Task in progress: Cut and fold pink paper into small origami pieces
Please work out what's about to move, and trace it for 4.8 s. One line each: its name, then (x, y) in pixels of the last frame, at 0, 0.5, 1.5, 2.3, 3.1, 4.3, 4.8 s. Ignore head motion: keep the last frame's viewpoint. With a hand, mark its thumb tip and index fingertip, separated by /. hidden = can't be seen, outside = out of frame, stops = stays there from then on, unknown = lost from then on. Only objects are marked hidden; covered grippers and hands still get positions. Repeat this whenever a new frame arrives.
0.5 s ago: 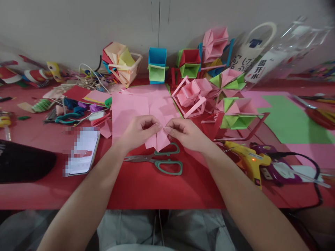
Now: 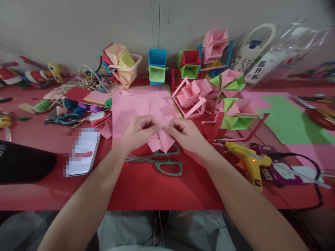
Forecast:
small folded pink paper: (162, 139) (162, 131) (162, 130) (164, 126) (164, 121) (161, 129) (163, 129)
left hand: (163, 126)/(158, 132) (164, 123)/(160, 127) (162, 122)/(154, 132) (167, 126)/(146, 130) (161, 122)/(158, 115) (160, 126)/(161, 123) (159, 127)/(159, 128)
right hand: (163, 125)/(176, 135) (161, 127)/(176, 134) (162, 126)/(174, 133) (166, 120)/(176, 130) (165, 123)/(168, 122) (164, 127)/(161, 115) (167, 126)/(169, 128)

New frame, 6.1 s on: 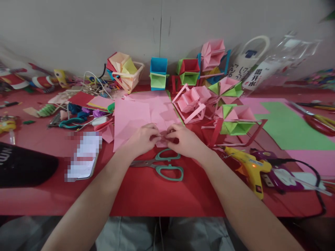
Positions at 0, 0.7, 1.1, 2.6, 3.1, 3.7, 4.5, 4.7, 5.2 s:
left hand: (159, 137)/(162, 140) (159, 137)/(161, 137) (159, 134)/(162, 135) (158, 133)/(160, 134) (159, 133)/(161, 133) (158, 134)/(163, 134) (159, 140)/(163, 144) (158, 140)/(163, 143) (158, 138)/(159, 132)
right hand: (164, 141)/(163, 141) (167, 140)/(163, 136) (167, 135)/(163, 135) (169, 132)/(165, 133) (169, 133)/(164, 132) (169, 134)/(164, 135) (170, 140)/(166, 142) (169, 140)/(166, 142) (172, 139)/(168, 132)

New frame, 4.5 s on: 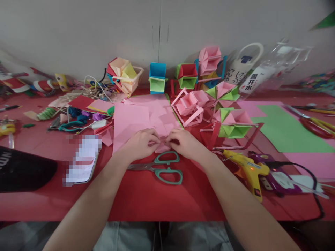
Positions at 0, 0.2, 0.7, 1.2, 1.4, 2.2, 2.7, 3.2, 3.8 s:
left hand: (158, 143)/(162, 147) (157, 143)/(162, 146) (157, 141)/(158, 135) (155, 142)/(160, 136) (156, 142)/(161, 141) (155, 137)/(161, 139) (156, 140)/(161, 141) (155, 141)/(162, 143) (155, 139)/(160, 140)
right hand: (169, 143)/(165, 145) (168, 143)/(165, 145) (171, 142)/(167, 135) (168, 143)/(165, 138) (170, 142)/(165, 142) (170, 137)/(168, 141) (170, 139)/(165, 141) (168, 143)/(163, 144) (168, 139)/(163, 141)

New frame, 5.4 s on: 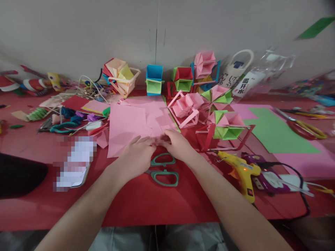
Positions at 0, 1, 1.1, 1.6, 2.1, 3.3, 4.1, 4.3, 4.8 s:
small folded pink paper: (159, 141) (162, 140) (162, 140) (164, 127) (160, 131) (125, 106) (132, 109) stops
green-handled scissors: (152, 169) (152, 169) (152, 169) (152, 169) (152, 169) (155, 161) (164, 132) stops
right hand: (160, 142)/(161, 141) (164, 141)/(165, 140) (165, 139)/(165, 140) (173, 125)/(172, 126) (162, 130)/(164, 131) (175, 172)/(166, 162) (163, 140)/(168, 139) (162, 141)/(168, 141) (161, 142)/(165, 142)

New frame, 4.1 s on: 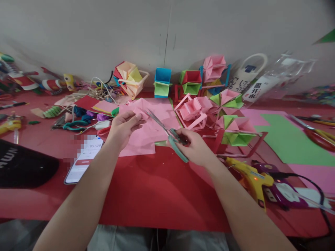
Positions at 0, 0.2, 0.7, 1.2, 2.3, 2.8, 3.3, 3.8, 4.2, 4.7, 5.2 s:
left hand: (142, 115)/(139, 117) (143, 116)/(140, 118) (145, 117)/(141, 119) (145, 116)/(141, 119) (145, 117)/(140, 120) (146, 117)/(142, 120) (145, 117)/(142, 119) (146, 119)/(144, 120) (148, 119)/(146, 121) stops

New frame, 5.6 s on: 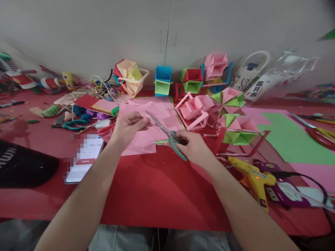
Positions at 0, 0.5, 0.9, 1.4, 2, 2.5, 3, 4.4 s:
small folded pink paper: (146, 114) (140, 111) (136, 110) (141, 115) (156, 124) (168, 133) (170, 134) (164, 139)
green-handled scissors: (170, 135) (177, 129) (172, 132) (159, 147) (158, 156) stops
left hand: (150, 119)/(146, 122) (142, 115)/(140, 117) (132, 112)/(135, 108) (137, 114)/(141, 109) (153, 123)/(156, 120) (166, 130)/(167, 128) (164, 132)/(163, 129) unknown
right hand: (169, 142)/(178, 147) (172, 138)/(182, 139) (172, 141)/(178, 142) (172, 154)/(167, 144) (170, 163)/(162, 151) (165, 139)/(167, 141) (176, 131)/(177, 132) (169, 134)/(170, 139)

